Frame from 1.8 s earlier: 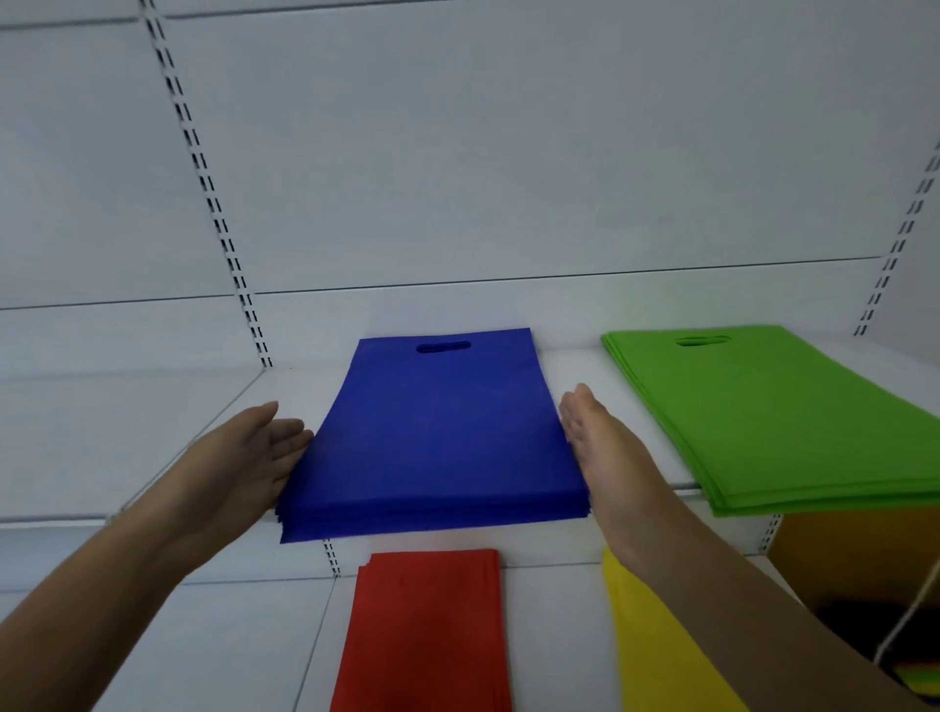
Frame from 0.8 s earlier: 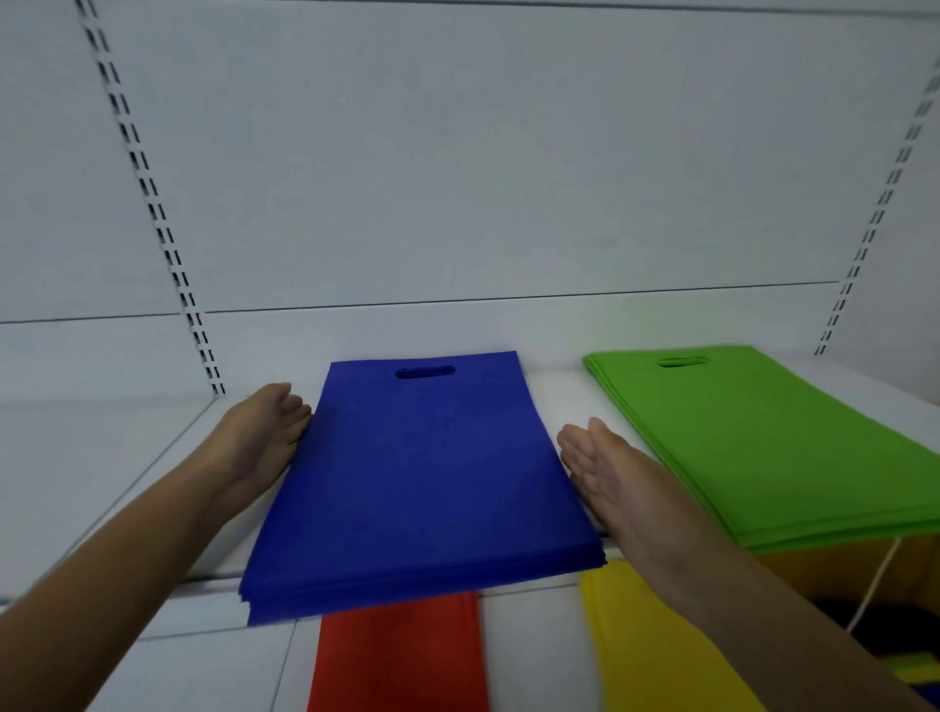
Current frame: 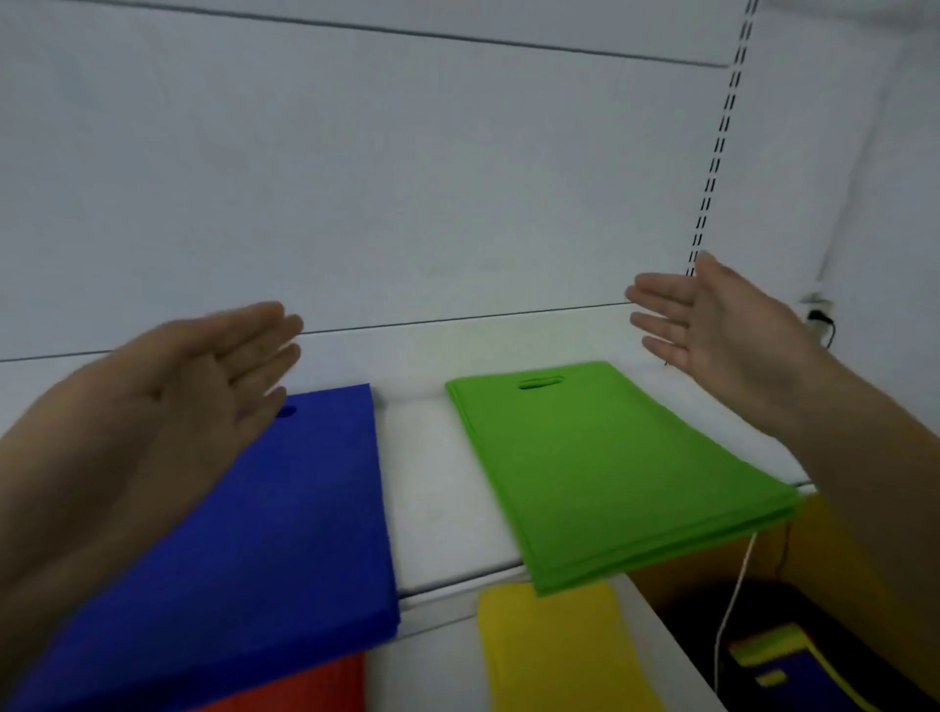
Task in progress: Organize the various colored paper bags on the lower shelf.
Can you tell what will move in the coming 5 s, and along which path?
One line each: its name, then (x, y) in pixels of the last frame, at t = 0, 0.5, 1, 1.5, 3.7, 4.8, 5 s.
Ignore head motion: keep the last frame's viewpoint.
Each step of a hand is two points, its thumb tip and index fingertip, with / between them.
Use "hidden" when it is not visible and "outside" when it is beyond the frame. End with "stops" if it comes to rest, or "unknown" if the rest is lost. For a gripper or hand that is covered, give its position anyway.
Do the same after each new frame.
stack of green bags: (595, 462) (595, 462) (596, 461) (595, 461) (639, 451) (664, 448) (632, 448)
right hand: (692, 260)/(632, 285) (668, 345)/(650, 359) (647, 339)/(633, 362) (634, 339)/(611, 365) (724, 379)/(684, 392) (775, 426)/(721, 388) (788, 560)/(738, 454)

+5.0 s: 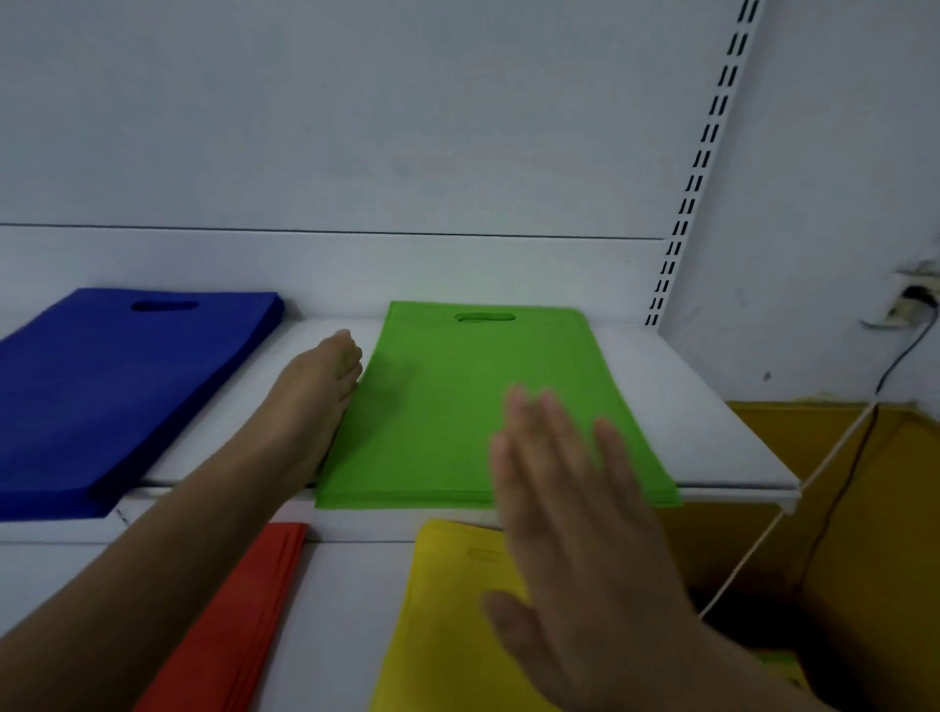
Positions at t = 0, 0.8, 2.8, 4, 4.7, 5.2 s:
left hand: (345, 336)/(356, 343) (346, 331)/(365, 341) (312, 334)/(353, 341) (317, 334)/(354, 341) (356, 312)/(358, 325) (360, 298)/(355, 319)
right hand: (481, 554)/(494, 414) (405, 534)/(392, 434) (396, 610)/(356, 526) (528, 554)/(561, 435) (629, 309)/(608, 317) (631, 291)/(618, 319)

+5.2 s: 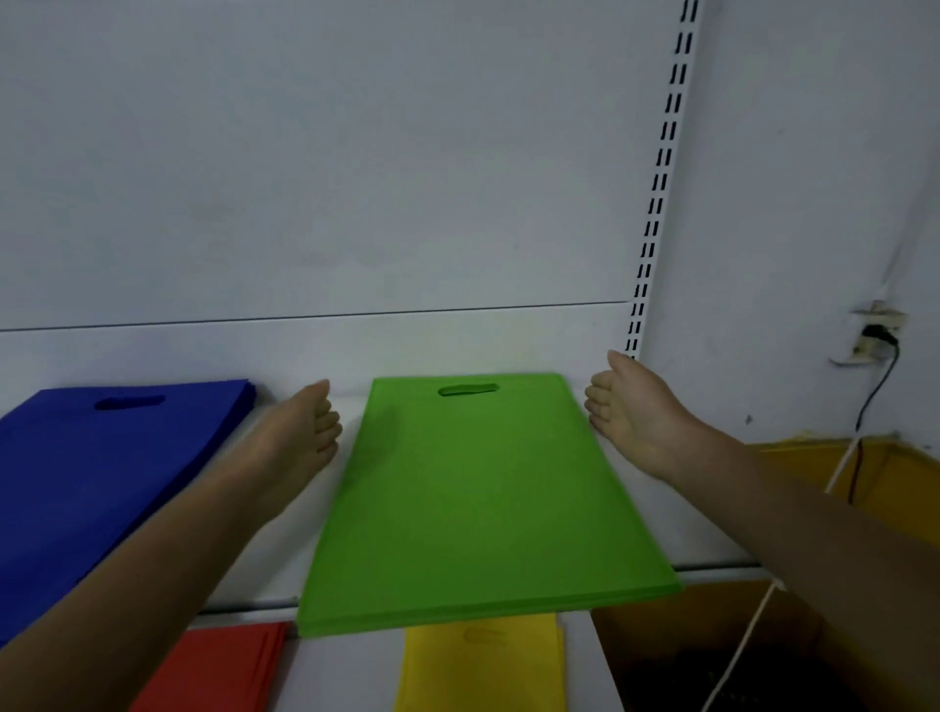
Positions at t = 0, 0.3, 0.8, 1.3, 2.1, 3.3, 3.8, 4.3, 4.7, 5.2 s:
stack of green bags: (477, 492) (464, 499) (469, 499) (474, 497) (477, 485) (477, 479) (475, 457) (475, 457) (475, 457) hidden
stack of red bags: (213, 672) (213, 672) (213, 672) (213, 672) (213, 672) (213, 672) (213, 672) (213, 672) (213, 672) outside
left hand: (328, 385)/(326, 403) (345, 372)/(342, 393) (355, 365)/(353, 388) (343, 374)/(349, 394) (352, 366)/(353, 389) (334, 418)/(346, 419) unknown
right hand: (599, 357)/(591, 382) (571, 354)/(559, 371) (571, 340)/(559, 369) (584, 350)/(578, 375) (568, 347)/(568, 370) (616, 401)/(595, 409) (568, 427)/(526, 388) outside outside (280, 652)/(291, 640)

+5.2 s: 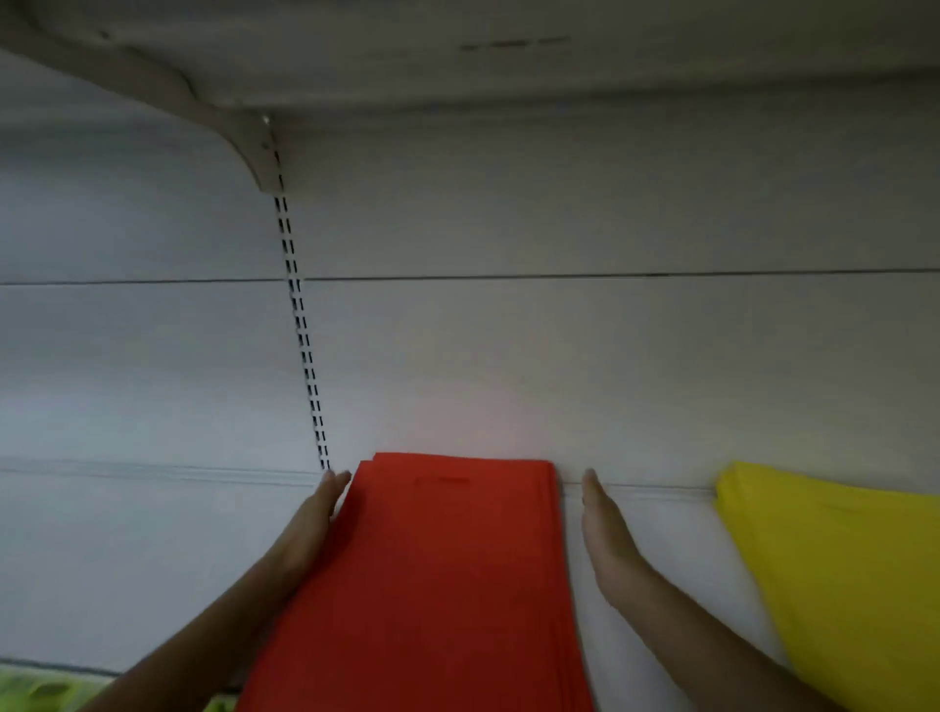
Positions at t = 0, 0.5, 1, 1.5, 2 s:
stack of red bags: (438, 587) (447, 582) (452, 588) (462, 587) (471, 591)
left hand: (345, 471)/(362, 476) (361, 468)/(389, 469) (352, 470)/(351, 454) (321, 500)/(339, 505) (334, 539)/(364, 535)
right hand: (582, 474)/(570, 481) (560, 451)/(541, 465) (590, 468)/(583, 476) (631, 527)/(607, 528) (618, 568)/(588, 566)

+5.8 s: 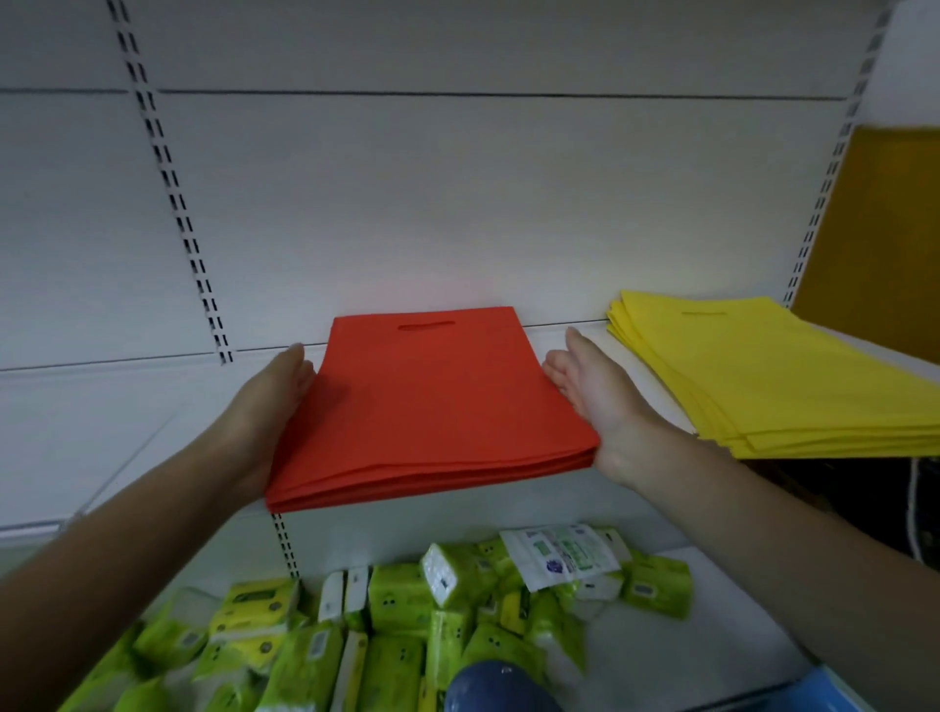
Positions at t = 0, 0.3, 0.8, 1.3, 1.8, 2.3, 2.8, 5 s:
left hand: (297, 347)/(317, 359) (308, 347)/(334, 355) (320, 333)/(315, 363) (319, 363)/(318, 357) (343, 411)/(348, 412) (331, 394)/(317, 383) (301, 350)/(325, 373) unknown
right hand: (565, 339)/(549, 367) (572, 323)/(558, 359) (539, 326)/(510, 343) (530, 356)/(499, 378) (536, 376)/(529, 344) (531, 366)/(519, 371) (565, 316)/(547, 342) (790, 285)/(769, 300)

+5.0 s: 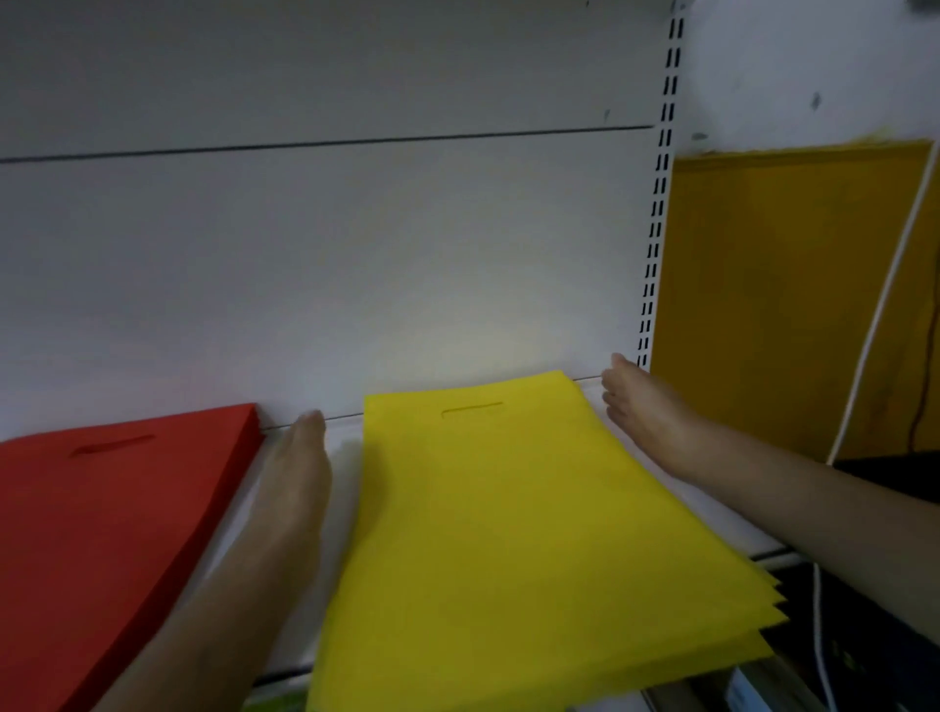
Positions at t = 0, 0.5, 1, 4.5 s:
stack of yellow bags: (507, 536) (506, 536) (510, 535) (525, 515)
right hand: (607, 359)/(604, 371) (601, 344)/(588, 386) (614, 346)/(596, 375) (681, 366)/(633, 402)

